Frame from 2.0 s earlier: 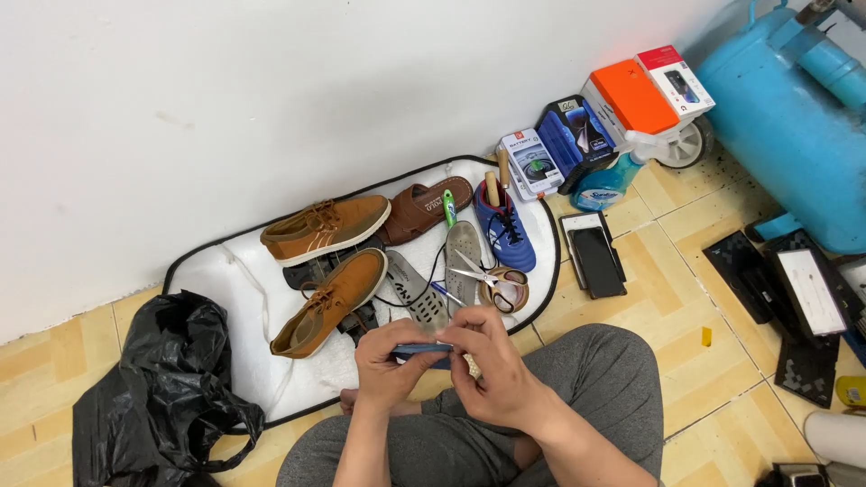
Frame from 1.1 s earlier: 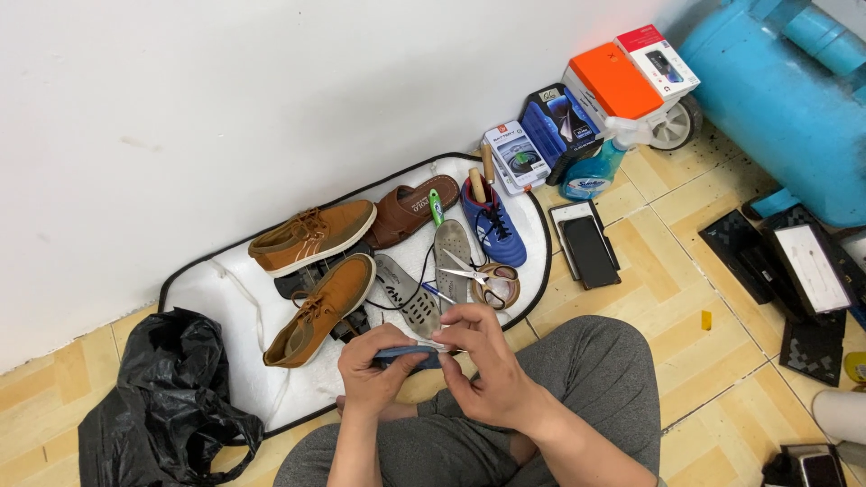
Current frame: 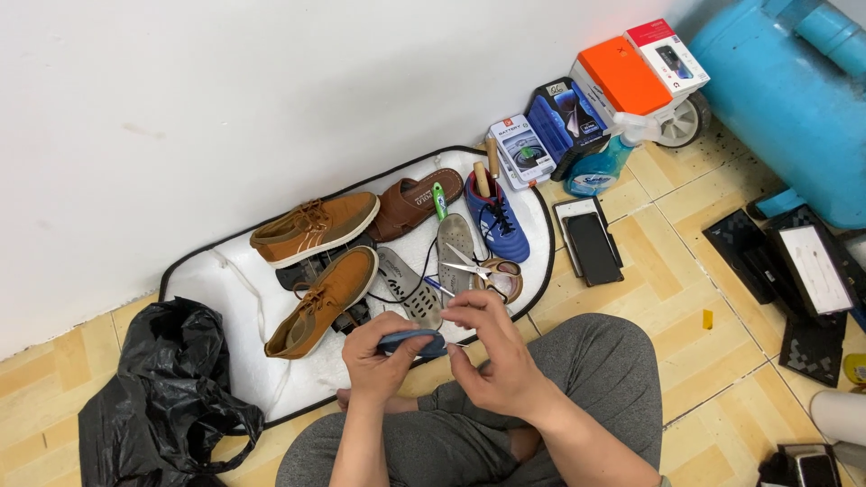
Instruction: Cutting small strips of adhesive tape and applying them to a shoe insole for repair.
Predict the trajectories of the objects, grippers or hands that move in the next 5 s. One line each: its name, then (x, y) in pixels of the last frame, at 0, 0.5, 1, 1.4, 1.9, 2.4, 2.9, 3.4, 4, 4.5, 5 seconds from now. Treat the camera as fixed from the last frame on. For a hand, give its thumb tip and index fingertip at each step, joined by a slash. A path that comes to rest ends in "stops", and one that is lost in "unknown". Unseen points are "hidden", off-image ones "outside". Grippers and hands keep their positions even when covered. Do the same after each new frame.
scissors with tan handles: (483, 273) (483, 273) (483, 273) (483, 273) (476, 278) (476, 331) (454, 345) stops
left hand: (431, 341)/(419, 330) (436, 339)/(425, 330) (427, 321)/(420, 315) (435, 322)/(428, 319) (417, 314)/(415, 316) (412, 321)/(412, 321) (406, 331)/(402, 329) stops
right hand: (453, 351)/(444, 316) (448, 338)/(449, 334) (441, 326)/(435, 310) (437, 315)/(434, 318) (492, 302)/(499, 287) (462, 361)/(477, 339) (455, 389)/(477, 356) (445, 382)/(472, 362) (441, 376)/(477, 366) stops

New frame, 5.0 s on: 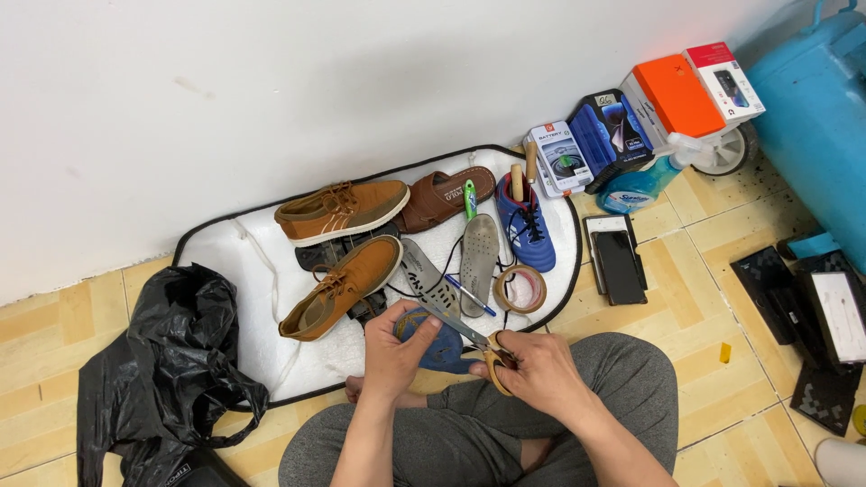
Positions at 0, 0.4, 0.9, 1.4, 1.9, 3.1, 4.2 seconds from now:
scissors with tan handles: (483, 345) (481, 346) (478, 344) (487, 338) (487, 343) (544, 161) (499, 288)
left hand: (437, 323)/(434, 321) (438, 324)/(435, 319) (441, 326)/(438, 325) (441, 324)/(438, 319) (442, 326)/(443, 311) (426, 300)/(428, 287) (454, 322)/(450, 319)
right hand: (470, 370)/(508, 363) (468, 373)/(502, 368) (463, 372)/(500, 366) (470, 361)/(491, 360) (477, 381)/(500, 357) (499, 201)/(498, 205) (518, 299)/(531, 288)

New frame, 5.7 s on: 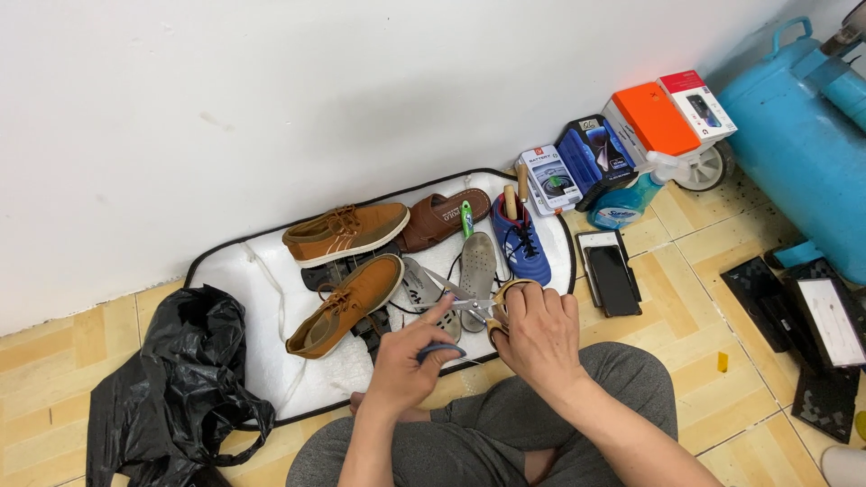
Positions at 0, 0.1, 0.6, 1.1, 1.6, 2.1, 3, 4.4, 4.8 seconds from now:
scissors with tan handles: (482, 308) (481, 308) (482, 313) (483, 313) (483, 314) (486, 319) (476, 351) stops
left hand: (453, 352)/(453, 349) (456, 348)/(450, 344) (451, 343)/(447, 338) (454, 355)/(448, 348) (440, 333)/(438, 327) (442, 336)/(436, 331) (422, 337)/(420, 329) stops
right hand: (501, 322)/(512, 295) (500, 326)/(511, 294) (502, 327)/(512, 300) (504, 324)/(514, 296) (504, 324)/(513, 302) (501, 329)/(511, 304) (482, 370)/(507, 354) (495, 375)/(505, 368) (495, 371)/(507, 370)

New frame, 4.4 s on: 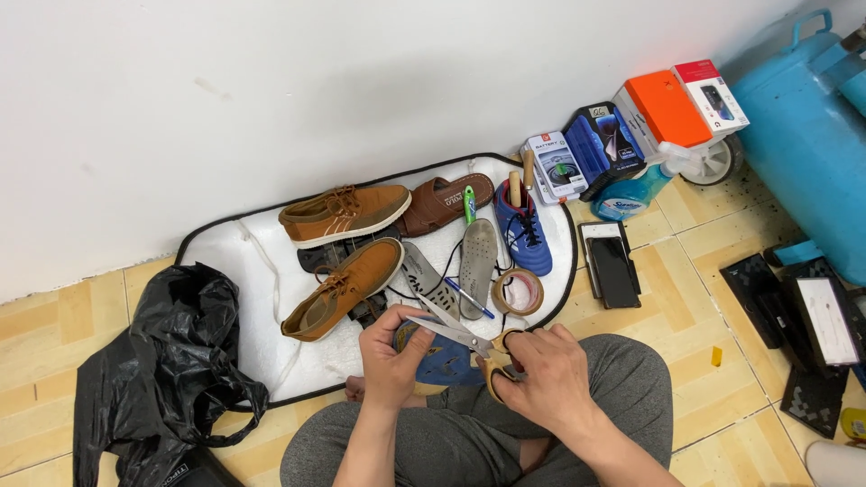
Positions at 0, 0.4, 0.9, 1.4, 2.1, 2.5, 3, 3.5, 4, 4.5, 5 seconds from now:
blue shoe insole: (441, 358) (442, 359) (440, 362) (442, 377) (445, 376) (444, 375) (444, 375) (445, 375) (448, 375) (444, 365) (443, 351)
scissors with tan handles: (482, 348) (484, 347) (497, 346) (481, 356) (487, 358) (486, 357) (502, 345) (481, 357) (483, 357) (507, 338) (481, 356)
left hand: (431, 334)/(430, 322) (432, 330)/(431, 324) (431, 332)/(432, 329) (438, 345)/(439, 337) (438, 342)/(437, 335) (438, 344)/(436, 335) (437, 343)/(437, 338) (440, 348)/(439, 341) (436, 351)/(435, 339) (437, 348)/(436, 337) (431, 347)/(426, 338)
right hand: (501, 368)/(512, 361) (501, 364)/(514, 364) (481, 383)/(503, 361) (479, 398)/(503, 381) (479, 393)/(518, 384) (478, 391)/(517, 383) (485, 379)/(501, 366) (477, 393)/(508, 370) (477, 384)/(517, 374) (492, 371)/(528, 365) (488, 367)/(514, 344)

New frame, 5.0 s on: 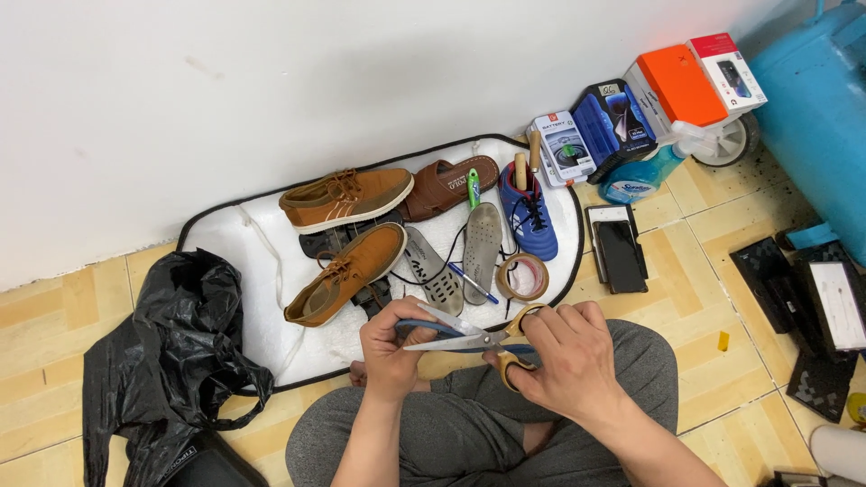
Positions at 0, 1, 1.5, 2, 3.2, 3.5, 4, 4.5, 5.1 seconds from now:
blue shoe insole: (449, 335) (455, 351) (451, 348) (463, 355) (469, 305) (476, 307) (467, 336) (465, 330) (464, 375)
scissors with tan handles: (489, 341) (491, 331) (519, 309) (508, 304) (506, 286) (505, 287) (512, 297) (497, 296) (524, 304)
left hand: (437, 331)/(432, 323) (439, 327)/(438, 315) (437, 324)/(435, 312) (445, 298)/(449, 293) (468, 299)/(475, 286) (470, 304)/(479, 293) (484, 313)/(484, 283) (481, 332)/(486, 279) (466, 344)/(497, 309)
right hand: (495, 353)/(523, 330) (514, 345)/(526, 331) (504, 334)/(533, 336) (472, 330)/(487, 314) (471, 300)/(486, 292) (474, 300)/(484, 293) (473, 327)/(485, 309) (469, 323)/(468, 307) (524, 323)/(551, 300)

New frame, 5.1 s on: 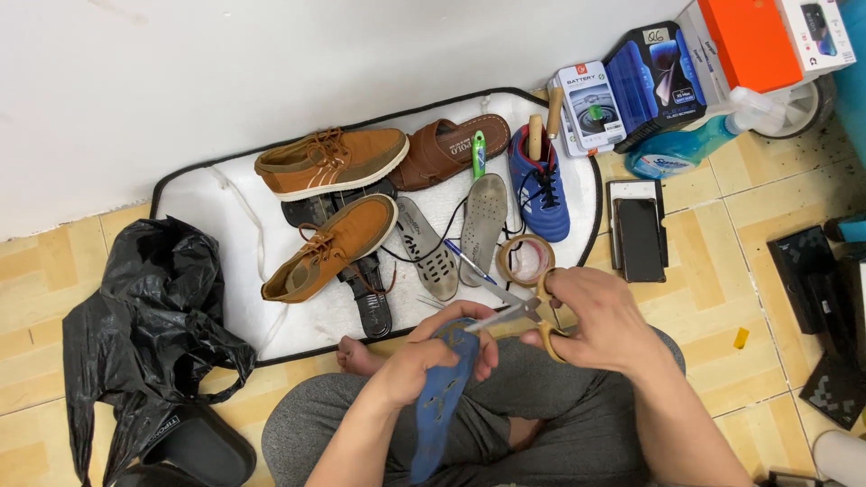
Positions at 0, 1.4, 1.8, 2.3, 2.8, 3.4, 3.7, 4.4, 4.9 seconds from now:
blue shoe insole: (442, 392) (440, 407) (441, 405) (442, 403) (445, 403) (454, 345) (400, 373) (382, 324) (360, 343)
scissors with tan handles: (525, 310) (523, 335) (520, 334) (520, 333) (524, 330) (537, 293) (536, 300) (541, 275) (526, 245)
left hand: (449, 358)/(491, 315) (449, 385)/(507, 358) (452, 383)/(509, 358) (453, 379)/(508, 357) (456, 377)/(508, 353) (454, 343)/(479, 275) (407, 303)/(373, 236) (382, 294)/(368, 227) (278, 298)/(351, 245)
right hand: (522, 333)/(558, 308) (558, 338)/(571, 322) (549, 343)/(563, 318) (547, 335)/(564, 320) (559, 334)/(568, 320) (542, 315)/(580, 306) (546, 322)/(580, 320) (546, 302)/(567, 295) (538, 268)/(548, 270)

